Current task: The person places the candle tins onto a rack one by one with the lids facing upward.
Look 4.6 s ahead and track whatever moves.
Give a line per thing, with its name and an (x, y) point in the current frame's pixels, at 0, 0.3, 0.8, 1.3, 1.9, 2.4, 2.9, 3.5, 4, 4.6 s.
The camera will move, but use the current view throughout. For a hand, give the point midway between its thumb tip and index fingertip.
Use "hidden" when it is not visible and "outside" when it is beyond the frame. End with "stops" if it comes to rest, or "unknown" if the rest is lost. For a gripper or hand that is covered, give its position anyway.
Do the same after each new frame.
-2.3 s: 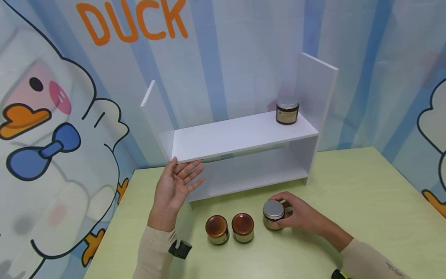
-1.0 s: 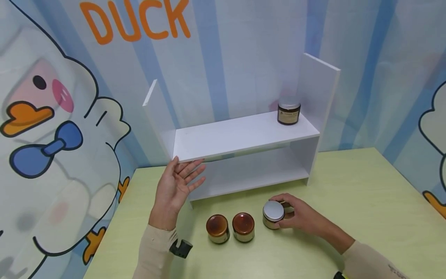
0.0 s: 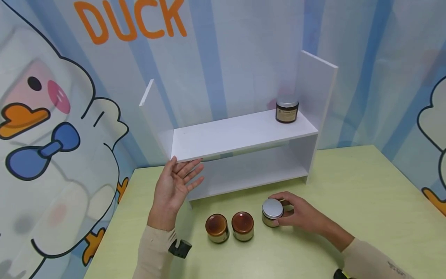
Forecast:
amber candle jar with silver lid: (272, 212) (272, 212) (273, 213) (273, 212) (273, 212) (273, 213) (273, 212) (273, 209) (273, 206) (273, 201)
right hand: (267, 204) (267, 205) (267, 205) (267, 204) (267, 204) (268, 204) (269, 203) (269, 199) (269, 195) (268, 191)

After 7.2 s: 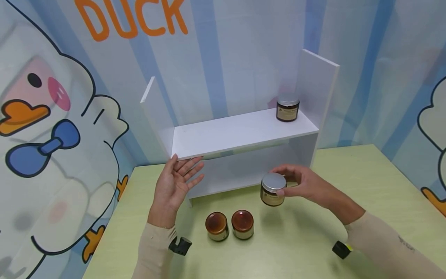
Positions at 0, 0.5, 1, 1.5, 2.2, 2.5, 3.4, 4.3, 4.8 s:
amber candle jar with silver lid: (273, 190) (274, 188) (274, 187) (273, 187) (273, 182) (273, 177) (274, 166) (273, 152) (272, 145)
right hand: (269, 180) (270, 178) (271, 178) (269, 177) (269, 172) (269, 168) (269, 158) (268, 145) (267, 138)

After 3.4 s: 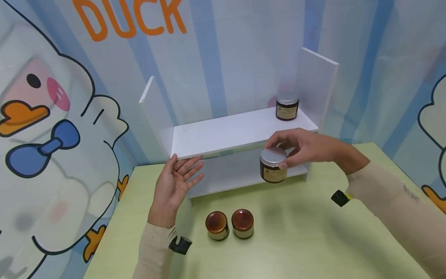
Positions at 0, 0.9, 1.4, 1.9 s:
amber candle jar with silver lid: (273, 165) (272, 152) (272, 144) (272, 139)
right hand: (268, 157) (267, 144) (266, 137) (266, 132)

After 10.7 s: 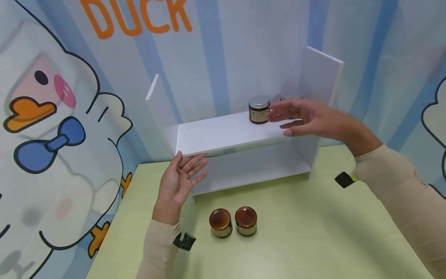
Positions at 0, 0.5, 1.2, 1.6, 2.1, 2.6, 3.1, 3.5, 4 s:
right hand: (272, 123) (276, 150) (275, 170) (272, 179) (269, 185) (265, 190) (263, 193) (260, 198) (258, 199)

